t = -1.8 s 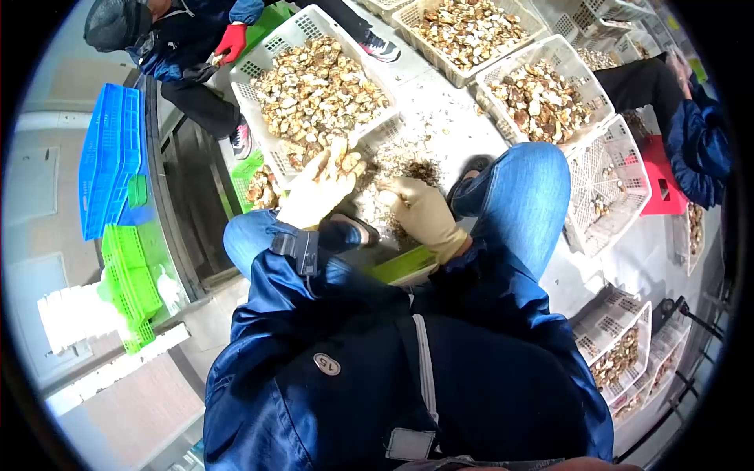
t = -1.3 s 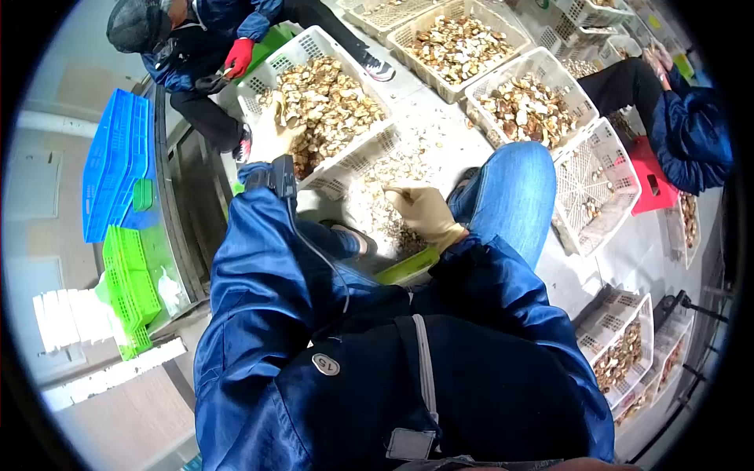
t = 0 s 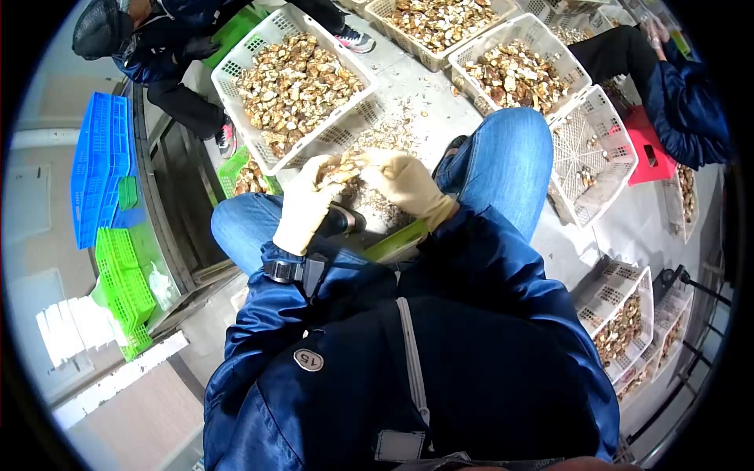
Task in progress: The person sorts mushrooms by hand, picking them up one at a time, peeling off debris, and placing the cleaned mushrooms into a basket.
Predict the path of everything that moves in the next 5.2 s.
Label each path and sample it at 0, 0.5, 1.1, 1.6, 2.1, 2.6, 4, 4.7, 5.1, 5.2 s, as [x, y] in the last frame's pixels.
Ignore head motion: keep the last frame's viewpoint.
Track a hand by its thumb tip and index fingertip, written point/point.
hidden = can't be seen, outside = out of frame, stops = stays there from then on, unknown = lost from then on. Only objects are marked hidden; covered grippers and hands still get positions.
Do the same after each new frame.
left hand: [340, 187]/[338, 161] [340, 189]/[339, 166] [338, 188]/[340, 169] [347, 188]/[342, 165] [347, 192]/[343, 169] [346, 190]/[341, 167] [344, 187]/[337, 160] [317, 161]/[330, 146] [336, 166]/[336, 152] [343, 169]/[337, 155]
right hand: [366, 177]/[374, 182] [365, 177]/[376, 186] [365, 173]/[370, 184] [363, 175]/[360, 172] [366, 174]/[363, 180] [365, 178]/[365, 184] [363, 175]/[361, 180] [366, 169]/[368, 177] stops

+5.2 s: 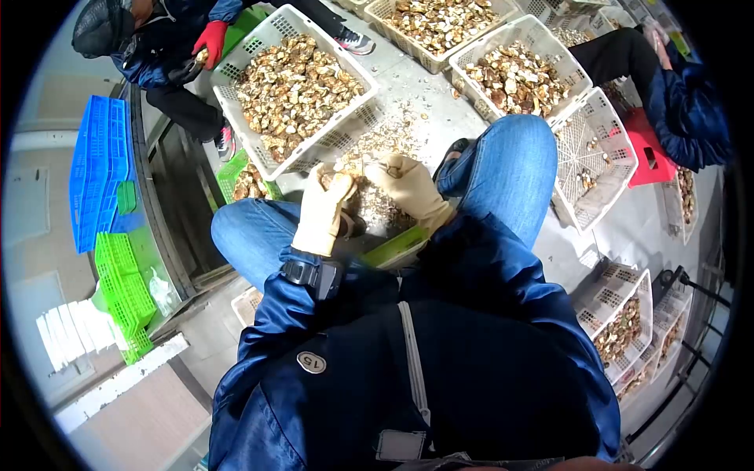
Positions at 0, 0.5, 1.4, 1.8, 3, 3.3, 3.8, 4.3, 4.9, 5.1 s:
small paring knife: [364, 168] [357, 175] hidden hidden [359, 200] [356, 209] [355, 203] hidden hidden hidden
brown and white mushroom: [344, 179] [342, 183] [332, 154] [347, 137] hidden hidden hidden hidden hidden hidden
brown and white mushroom: hidden hidden hidden hidden hidden hidden [317, 96] [313, 117] [349, 171] [348, 170]
left hand: [344, 176]/[337, 161] [355, 184]/[346, 167] [315, 164]/[321, 148] [325, 136]/[338, 132] [272, 122]/[274, 117] [331, 107]/[331, 97] [315, 104]/[315, 91] [302, 121]/[304, 110] [344, 173]/[344, 164] [342, 171]/[345, 162]
right hand: [370, 174]/[370, 179] [373, 179]/[385, 186] [382, 159]/[388, 163] [380, 185]/[385, 188] [364, 201]/[370, 202] [360, 206]/[365, 205] [357, 200]/[361, 199] [360, 171]/[357, 166] [369, 170]/[365, 171] [368, 172]/[368, 183]

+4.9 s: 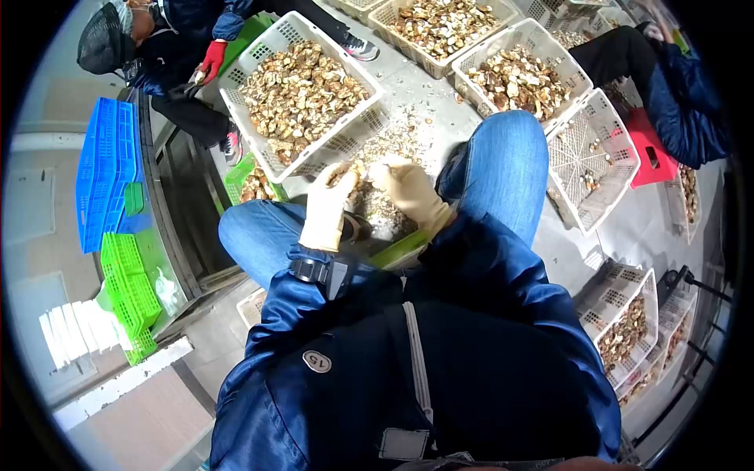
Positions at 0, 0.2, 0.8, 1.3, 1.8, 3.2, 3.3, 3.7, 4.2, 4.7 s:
left hand: [351, 174]/[350, 165] [348, 171]/[351, 163] [349, 176]/[353, 169] [347, 175]/[353, 166] [353, 178]/[352, 168] [353, 188]/[350, 161] [353, 188]/[351, 162] [340, 179]/[344, 164] [349, 176]/[361, 176] [347, 188]/[354, 192]

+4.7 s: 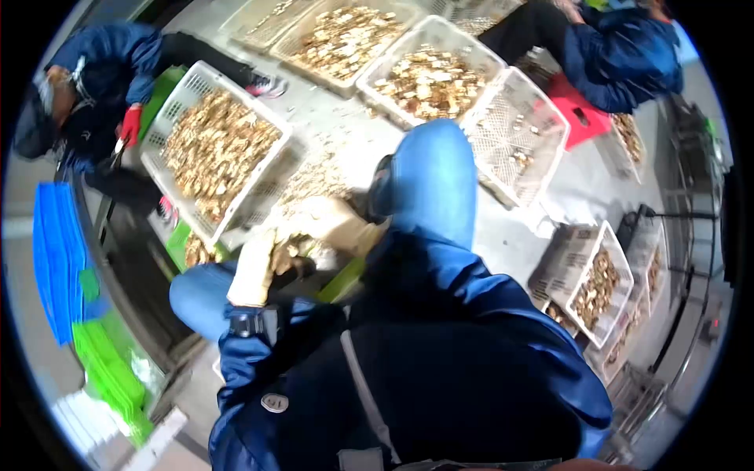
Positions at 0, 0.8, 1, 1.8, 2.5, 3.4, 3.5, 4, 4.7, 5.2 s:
brown and white mushroom: [283, 233] [282, 160] hidden hidden hidden hidden hidden hidden hidden hidden
brown-capped mushroom: hidden hidden hidden hidden [263, 210] [270, 233] [273, 237] [284, 233] stops
left hand: [274, 237]/[283, 238] [272, 165]/[276, 153] [214, 197]/[216, 188] [251, 174]/[250, 166] [251, 213]/[257, 192] [281, 242]/[277, 219] [283, 243]/[279, 221] [290, 245]/[285, 226] [289, 242]/[282, 223] [290, 242]/[279, 221]
right hand: [295, 221]/[295, 219] [318, 234]/[318, 229] [316, 237]/[319, 235] [289, 235]/[289, 233] [291, 216]/[290, 212] [294, 234]/[291, 228] [295, 234]/[293, 228] [299, 230]/[301, 220] stops

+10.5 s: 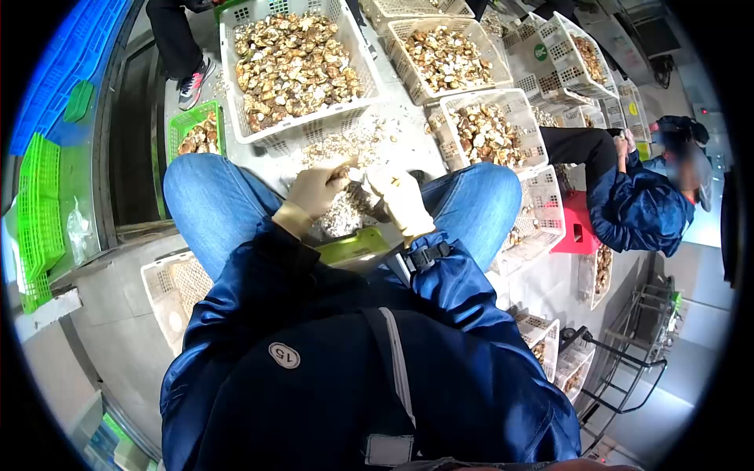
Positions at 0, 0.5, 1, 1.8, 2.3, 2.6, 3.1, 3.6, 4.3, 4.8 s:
small paring knife: [365, 183] [367, 182] [362, 176] [369, 175] hidden hidden hidden hidden [335, 185] [338, 191]
brown-capped mushroom: [349, 174] [351, 176] [346, 171] [352, 185] [353, 185] [354, 186] [351, 183] [399, 113] hidden hidden
left hand: [344, 181]/[350, 162] [345, 182]/[355, 164] [346, 175]/[345, 161] [345, 167]/[353, 176] [349, 172]/[345, 182] [350, 170]/[346, 181] [346, 169]/[353, 173] [394, 106]/[398, 100] [294, 81]/[295, 79] [317, 94]/[313, 88]
right hand: [369, 176]/[366, 181] [369, 179]/[365, 180] [368, 179]/[369, 179] [370, 176]/[372, 180] [371, 182]/[372, 184] [370, 180]/[370, 186] [375, 177]/[375, 180] [364, 194]/[365, 193] [348, 187]/[345, 184] [346, 192]/[342, 184]

